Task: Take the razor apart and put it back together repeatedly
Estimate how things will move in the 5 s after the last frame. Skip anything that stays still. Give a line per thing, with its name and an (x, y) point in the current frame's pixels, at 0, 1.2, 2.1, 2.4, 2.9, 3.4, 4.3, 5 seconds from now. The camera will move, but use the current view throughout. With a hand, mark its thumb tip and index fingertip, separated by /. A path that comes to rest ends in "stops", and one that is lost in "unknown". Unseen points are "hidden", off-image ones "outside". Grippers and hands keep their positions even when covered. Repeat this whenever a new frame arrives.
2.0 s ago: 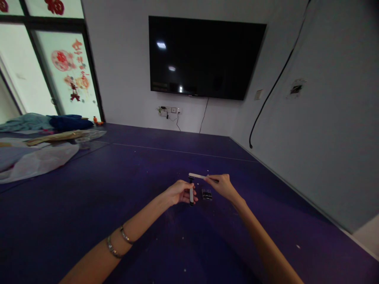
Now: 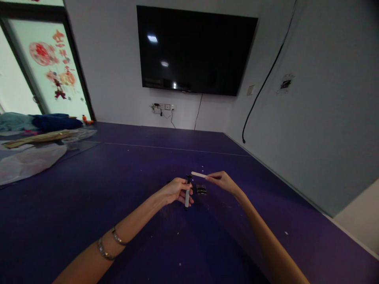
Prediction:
black and silver razor handle: (188, 195) (183, 179) (185, 185) (186, 186) (187, 187) (186, 186) (186, 186) (189, 189)
slim white cleaning brush: (207, 177) (206, 190) (195, 204) stops
dark razor blade cartridge: hidden hidden hidden hidden hidden hidden (200, 184) (197, 174)
left hand: (194, 188)/(192, 188) (188, 175)/(189, 175) (191, 180)/(192, 180) (191, 181)/(192, 181) (192, 182)/(193, 182) (191, 182)/(192, 182) (191, 181)/(192, 180) (196, 187)/(190, 185)
right hand: (207, 178)/(205, 180) (205, 184)/(206, 189) (194, 198)/(196, 198) (194, 193)/(197, 198) (206, 187)/(203, 187) (204, 190)/(201, 190) (204, 185)/(199, 186) (201, 175)/(197, 173)

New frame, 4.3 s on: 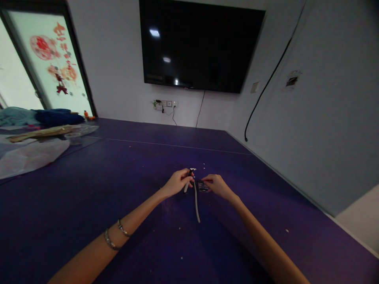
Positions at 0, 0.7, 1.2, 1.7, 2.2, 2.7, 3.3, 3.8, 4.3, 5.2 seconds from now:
black and silver razor handle: (188, 182) (191, 186) (192, 185) (192, 185) (192, 186) (192, 186) (186, 179) (186, 179) (192, 179) (187, 197)
dark razor blade cartridge: (202, 181) (199, 170) (194, 170) (193, 169) (192, 171) (192, 171) (190, 162) (189, 160) (191, 165) (187, 184)
left hand: (193, 178)/(194, 177) (198, 184)/(192, 181) (199, 186)/(191, 185) (198, 185)/(190, 184) (198, 185)/(190, 184) (198, 184)/(190, 185) (192, 173)/(189, 174) (190, 168)/(193, 170) (187, 171)/(186, 170) (174, 164)/(174, 165)
right hand: (205, 182)/(200, 183) (203, 172)/(199, 170) (199, 172)/(198, 169) (198, 173)/(197, 170) (198, 174)/(197, 171) (198, 174)/(197, 172) (204, 166)/(201, 165) (187, 186)/(186, 188) (190, 181)/(195, 192) (187, 201)/(190, 206)

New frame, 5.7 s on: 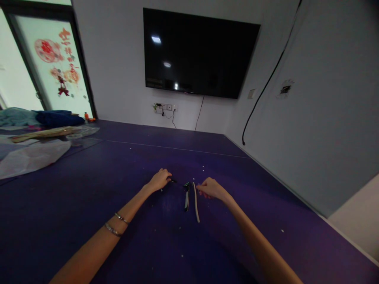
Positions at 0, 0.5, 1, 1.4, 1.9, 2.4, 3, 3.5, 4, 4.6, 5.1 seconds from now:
dark razor blade cartridge: (173, 181) (173, 181) (186, 178) (194, 181) (202, 182) (203, 184) (202, 185) (202, 186) hidden hidden hidden
left hand: (170, 179)/(172, 177) (170, 179)/(171, 181) (183, 179)/(184, 179) (191, 184)/(190, 183) (193, 191)/(196, 180) (200, 194)/(202, 185) (201, 193)/(202, 186) (201, 194)/(202, 188) (204, 192)/(203, 180) (190, 198)/(182, 201) (191, 201)/(184, 204)
right hand: (197, 187)/(201, 195) (205, 183)/(207, 190) (201, 181)/(198, 181) (197, 183)/(196, 183) (205, 182)/(204, 182) (206, 185)/(204, 187) (206, 186)/(203, 187) (207, 187)/(203, 187) (213, 183)/(211, 183) stops

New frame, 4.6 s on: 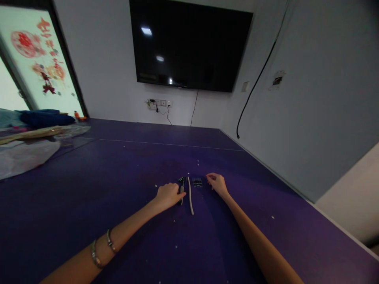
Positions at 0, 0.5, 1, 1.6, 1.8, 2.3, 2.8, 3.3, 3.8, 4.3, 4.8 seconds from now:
black and silver razor handle: (182, 191) (182, 190) (183, 187) (196, 178) (220, 183) (244, 195) stops
slim white cleaning brush: (190, 195) (190, 195) (190, 195) (190, 195) (190, 195) (190, 195) (191, 195) (213, 195) (255, 191) (259, 201) (258, 200)
dark razor blade cartridge: (181, 179) (181, 180) (183, 175) (195, 163) (216, 166) (236, 182) stops
left hand: (185, 193)/(177, 195) (185, 195)/(179, 198) (184, 192)/(180, 197) (196, 186)/(190, 189) (195, 192)/(189, 196) (194, 194)/(188, 196) (191, 193)/(188, 196) (209, 194)/(205, 196) (203, 184)/(200, 183) (196, 185)/(195, 177) (195, 184)/(197, 178)
right hand: (207, 177)/(206, 177) (207, 178)/(205, 178) (203, 173)/(202, 173) (196, 173)/(197, 172) (219, 176)/(217, 175) (243, 190)/(241, 193) (245, 191)/(242, 194) (211, 181)/(211, 179) (244, 178)/(242, 180) (250, 190)/(250, 193) (247, 190)/(248, 192)

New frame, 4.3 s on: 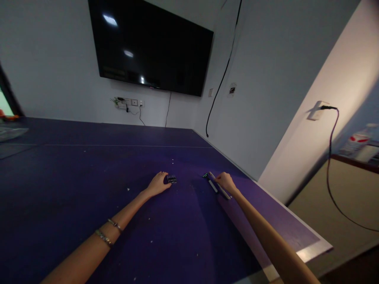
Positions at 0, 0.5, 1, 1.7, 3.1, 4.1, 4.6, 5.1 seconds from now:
clear razor cartridge tray: (172, 179) (172, 179) (174, 179) (199, 185) (224, 183) stops
left hand: (171, 183)/(169, 175) (169, 183)/(171, 176) (172, 183)/(172, 172) (184, 191)/(182, 173) (146, 181)/(150, 175) (132, 187)/(133, 182) stops
right hand: (216, 180)/(216, 183) (214, 180)/(215, 182) (210, 176)/(210, 172) (204, 192)/(198, 180) (223, 179)/(220, 173) (180, 186)/(179, 181) stops

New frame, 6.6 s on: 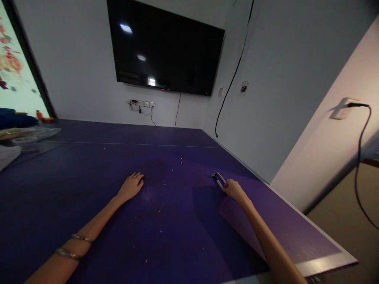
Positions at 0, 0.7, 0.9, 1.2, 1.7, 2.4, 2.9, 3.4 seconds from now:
black and silver razor handle: (220, 185) (208, 178) (197, 176) (188, 177) (161, 181) stops
slim white cleaning brush: (223, 179) (223, 179) (223, 179) (223, 179) (223, 179) (224, 184) (225, 184) (178, 182)
dark razor blade cartridge: (214, 175) (202, 168) (191, 166) (182, 167) (161, 171) (158, 171) stops
left hand: (143, 181)/(144, 176) (181, 174)/(182, 176) (195, 174)/(192, 182) (191, 174)/(186, 183) (164, 179)/(159, 183) stops
right hand: (224, 189)/(224, 190) (212, 183)/(211, 187) (201, 182)/(200, 185) (191, 185)/(190, 184) (214, 180)/(214, 185) (226, 183)/(230, 187) (225, 185)/(229, 189) (181, 181)/(184, 185)

